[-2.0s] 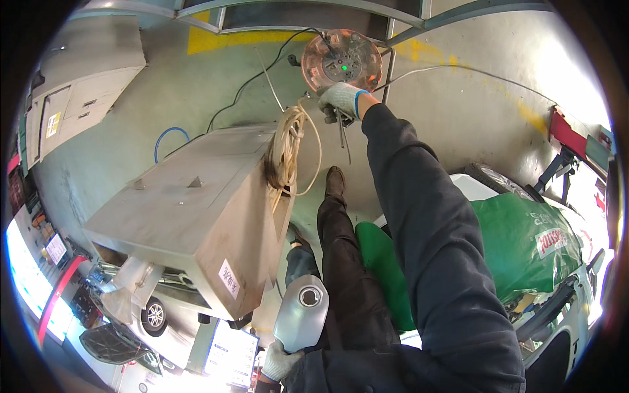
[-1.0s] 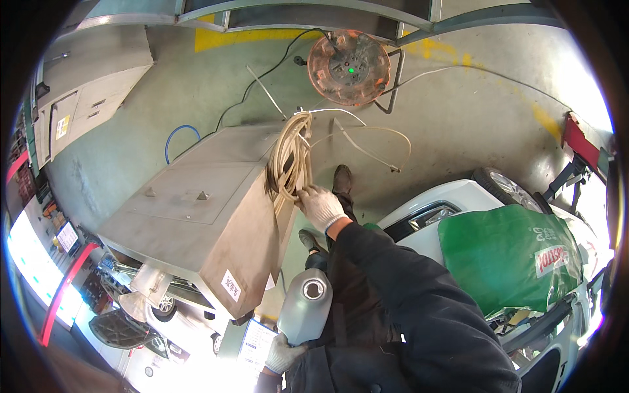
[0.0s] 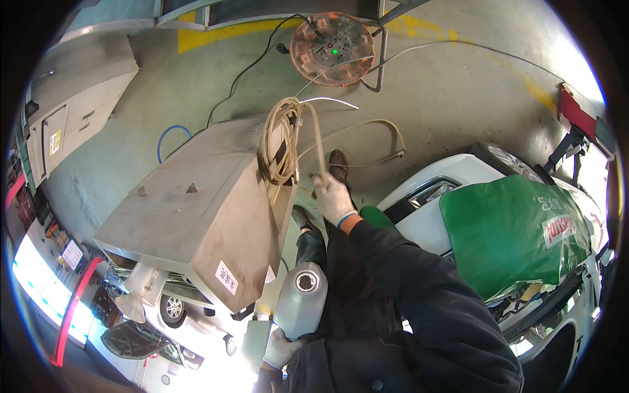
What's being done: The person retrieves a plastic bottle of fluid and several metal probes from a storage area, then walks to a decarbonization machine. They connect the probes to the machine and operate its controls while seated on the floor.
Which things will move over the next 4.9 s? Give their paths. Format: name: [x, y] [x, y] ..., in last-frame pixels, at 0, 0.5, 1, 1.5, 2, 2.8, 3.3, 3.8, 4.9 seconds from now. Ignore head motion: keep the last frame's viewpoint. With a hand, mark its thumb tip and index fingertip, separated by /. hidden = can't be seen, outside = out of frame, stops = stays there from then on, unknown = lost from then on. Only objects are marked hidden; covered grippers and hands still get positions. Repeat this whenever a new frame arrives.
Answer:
silver plastic fluid bottle with red label: [301, 300] [295, 299] [293, 301] [289, 302] [299, 297] [307, 300] [297, 291] [290, 278] [272, 255]
bundle of beige hoses with metal probes: [287, 143] [291, 142] [282, 145] [281, 146] [276, 152] [277, 153] [288, 157] [316, 139] [336, 132]
left hand: [309, 338]/[301, 325] [299, 338]/[291, 327] [297, 337]/[292, 329] [292, 336]/[286, 327] [302, 329]/[297, 324] [308, 333]/[303, 328] [303, 331]/[300, 320] [290, 318]/[286, 305] [281, 296]/[277, 290]
right hand: [318, 181]/[315, 180] [392, 150]/[410, 147] [283, 186]/[285, 162] [312, 171]/[310, 156] [296, 97]/[293, 96] [294, 160]/[284, 151] [296, 202]/[292, 193] [322, 143]/[324, 146] [403, 118]/[407, 119]

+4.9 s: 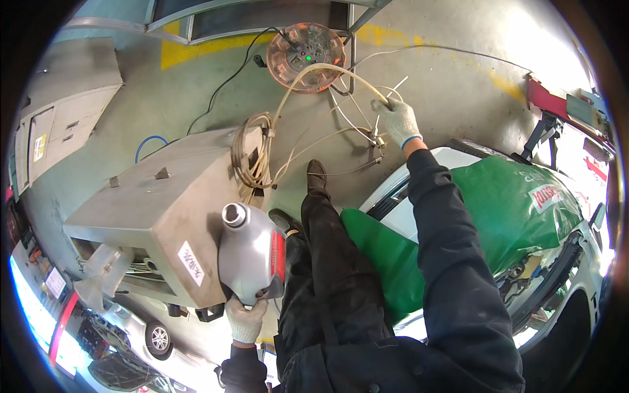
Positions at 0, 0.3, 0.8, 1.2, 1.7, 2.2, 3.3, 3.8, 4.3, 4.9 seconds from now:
silver plastic fluid bottle with red label: [251, 255] [237, 252] [258, 281] [262, 288] [268, 284] [253, 248] [257, 248] [261, 256] [259, 321] [231, 366]
bundle of beige hoses with metal probes: [310, 128] [297, 135] [225, 145] [212, 154] [292, 135] [306, 151] [295, 168] [307, 241] [305, 267] [303, 257]
left hand: [263, 300]/[258, 294] [250, 297]/[247, 290] [269, 318]/[265, 311] [274, 321]/[271, 314] [281, 315]/[279, 311] [266, 270]/[255, 266] [265, 261]/[261, 257] [276, 288]/[268, 277] [254, 356]/[256, 344] [227, 392]/[217, 379]
right hand: [373, 107]/[378, 110] [341, 146]/[345, 146] [233, 173]/[237, 149] [202, 185]/[214, 178] [278, 124]/[276, 125] [290, 166]/[299, 165] [275, 189]/[279, 186] [280, 311]/[280, 300] [306, 229]/[305, 233] [331, 175]/[330, 178]

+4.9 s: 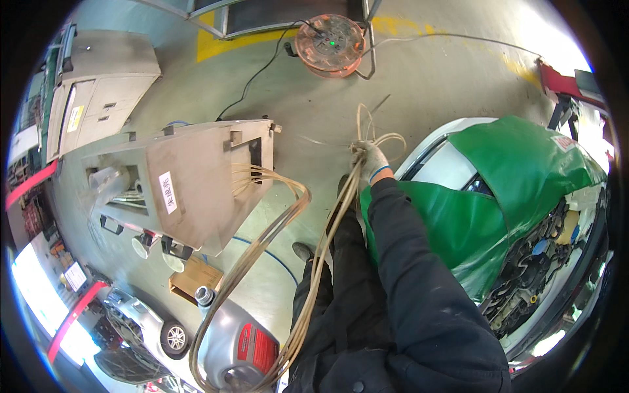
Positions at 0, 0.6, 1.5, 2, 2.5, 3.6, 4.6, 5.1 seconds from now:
silver plastic fluid bottle with red label: [239, 346] [238, 321] outside outside outside outside [215, 391] outside
bundle of beige hoses with metal probes: [332, 211] [357, 214] outside outside [279, 373] outside outside outside
left hand: [227, 375]/[220, 361] [253, 350]/[236, 335] outside outside outside outside outside/[236, 384] outside
right hand: [360, 142]/[359, 145] [402, 140]/[391, 151] outside outside [290, 287]/[277, 286] [292, 373]/[285, 361] outside outside

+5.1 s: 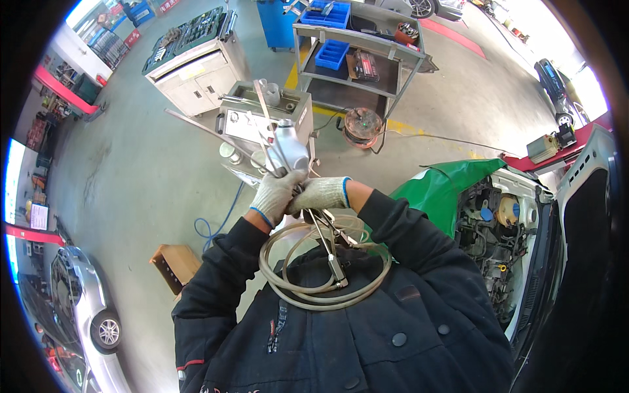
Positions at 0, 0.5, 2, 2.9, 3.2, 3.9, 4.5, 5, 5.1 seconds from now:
silver plastic fluid bottle with red label: [289, 162] [214, 117] [242, 160] [235, 160] [224, 167] [244, 154] [200, 136] [218, 199] [230, 216]
bundle of beige hoses with metal probes: [316, 231] [269, 182] [275, 206] [260, 195] [260, 197] [325, 174] [332, 180] [402, 139] [405, 130]
left hand: [300, 171]/[302, 175] [181, 130]/[198, 149] [194, 182]/[212, 206] [203, 179]/[222, 185] [224, 173]/[244, 184] [277, 185]/[269, 160] [213, 126]/[208, 121] [233, 216]/[233, 205] [234, 224]/[223, 207]
right hand: [288, 213]/[297, 215] [357, 140]/[341, 139] [325, 155]/[317, 156] [292, 209]/[300, 154] [286, 218]/[273, 172] [315, 148]/[310, 154] [343, 128]/[340, 163] [410, 68]/[414, 91] [386, 81]/[400, 100]

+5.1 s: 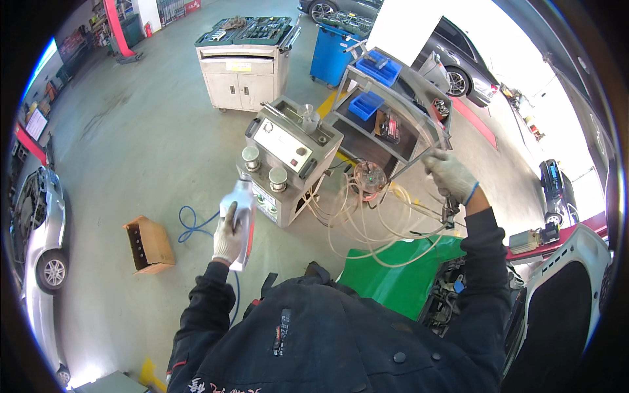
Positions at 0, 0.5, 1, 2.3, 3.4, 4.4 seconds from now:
silver plastic fluid bottle with red label: [239, 216] [226, 241] [215, 257] [247, 297] [268, 293] [270, 297]
bundle of beige hoses with metal probes: [428, 196] [358, 178] [332, 183] [281, 262] [283, 255] [278, 235]
left hand: [240, 225]/[236, 205] [214, 253]/[199, 224] [200, 270]/[187, 239] [241, 302]/[239, 276] [293, 259]/[283, 260] [277, 257]/[263, 256]
right hand: [428, 154]/[431, 172] [369, 175]/[376, 176] [349, 195]/[356, 187] [284, 274]/[286, 266] [296, 256]/[300, 253] [297, 232]/[298, 229]

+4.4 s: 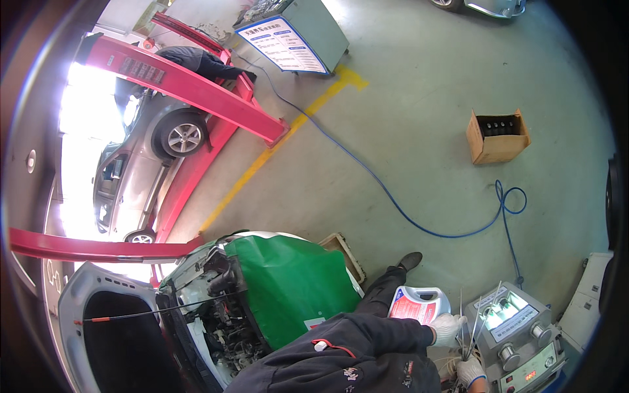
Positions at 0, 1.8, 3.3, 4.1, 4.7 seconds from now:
silver plastic fluid bottle with red label: [418, 307] [425, 301] [427, 301] [421, 297] [418, 294]
bundle of beige hoses with metal probes: [468, 346] [464, 341] [465, 324] [481, 334] [474, 335]
left hand: [452, 339]/[461, 322] [453, 336]/[466, 295] [452, 325]/[456, 317] [456, 324]/[458, 322] [459, 314]/[459, 311]
right hand: [458, 364]/[459, 361] [461, 343]/[460, 338] [466, 315]/[463, 317] [482, 324]/[482, 323] [478, 322]/[469, 322]

